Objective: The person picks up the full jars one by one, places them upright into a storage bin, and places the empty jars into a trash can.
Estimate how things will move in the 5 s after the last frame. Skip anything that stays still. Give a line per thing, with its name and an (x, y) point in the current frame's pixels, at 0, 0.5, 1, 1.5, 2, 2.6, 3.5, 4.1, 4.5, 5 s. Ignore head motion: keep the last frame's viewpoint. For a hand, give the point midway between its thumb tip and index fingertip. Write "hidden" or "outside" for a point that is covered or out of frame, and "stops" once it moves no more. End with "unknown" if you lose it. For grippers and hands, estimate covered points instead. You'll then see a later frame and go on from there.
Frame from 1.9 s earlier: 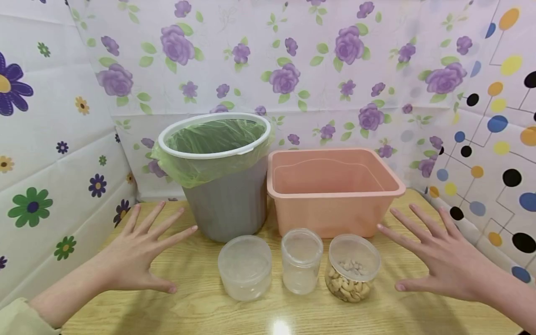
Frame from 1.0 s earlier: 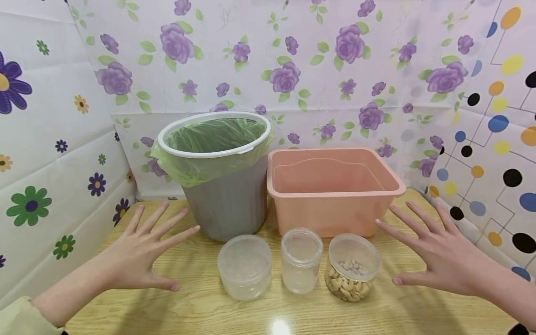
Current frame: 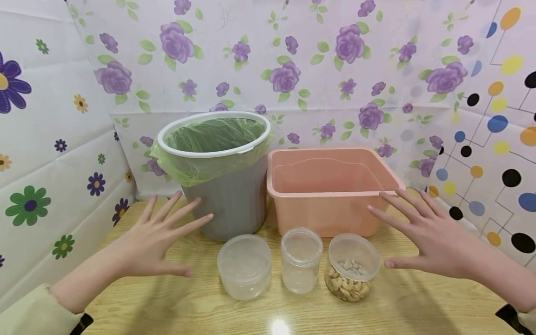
right hand: (372, 234) (368, 224) (366, 223) (359, 222) (345, 222) (327, 223) (306, 230) (291, 241) (289, 251) (292, 253)

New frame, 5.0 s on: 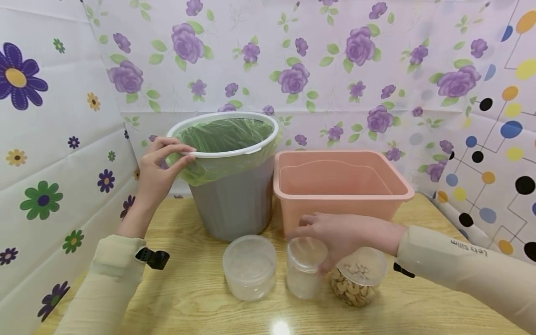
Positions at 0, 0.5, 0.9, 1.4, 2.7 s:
tall narrow empty clear jar: (307, 265) (304, 267) (300, 248) (298, 213) (271, 91)
right hand: (298, 255) (298, 255) (294, 234) (294, 196) (269, 75)

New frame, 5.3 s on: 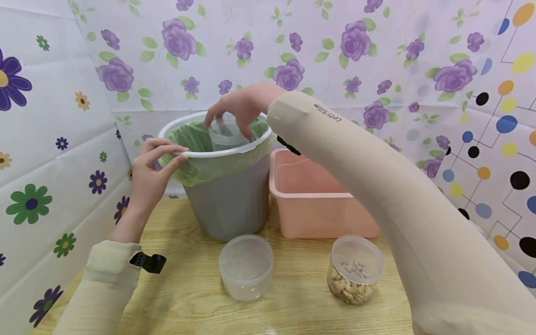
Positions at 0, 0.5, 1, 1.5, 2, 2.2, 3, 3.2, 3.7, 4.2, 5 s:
right hand: (227, 133) (226, 131) (221, 128) (221, 128) (222, 142) (221, 164) (221, 231) (220, 244) (230, 264) (236, 269) (237, 270)

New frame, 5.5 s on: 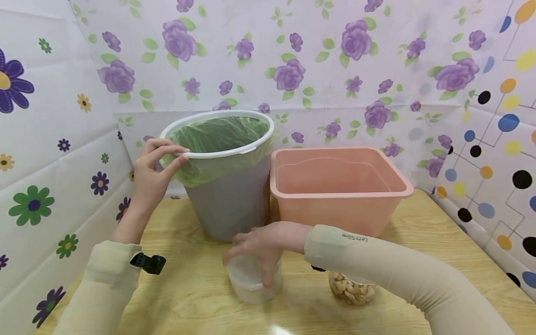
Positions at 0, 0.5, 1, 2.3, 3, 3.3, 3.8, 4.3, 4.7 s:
short wide empty clear jar: (255, 270) (255, 261) (253, 237) (244, 195) (231, 152) (228, 136) (230, 118) (228, 120) (225, 132)
right hand: (242, 271) (242, 258) (242, 235) (231, 190) (215, 143) (211, 127) (210, 112) (208, 112) (208, 128)

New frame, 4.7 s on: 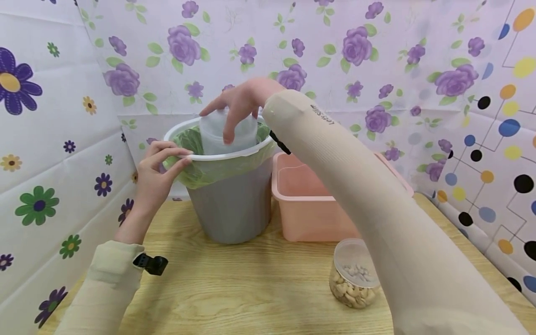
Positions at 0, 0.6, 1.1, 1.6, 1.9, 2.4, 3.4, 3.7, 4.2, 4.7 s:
right hand: (211, 130) (215, 132) (217, 133) (217, 129) (225, 129) (243, 125) (289, 144) (306, 150) (331, 168) (345, 178)

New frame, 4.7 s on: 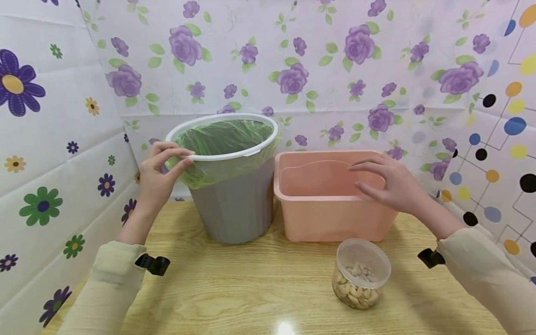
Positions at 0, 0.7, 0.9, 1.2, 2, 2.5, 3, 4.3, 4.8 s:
left hand: (190, 157) (190, 157) (190, 157) (190, 157) (189, 157) (186, 158) (217, 167) (336, 248) (349, 250)
right hand: (347, 178) (362, 196) (364, 199) (365, 201) (364, 200) (363, 200) (362, 200) (366, 199) (368, 199)

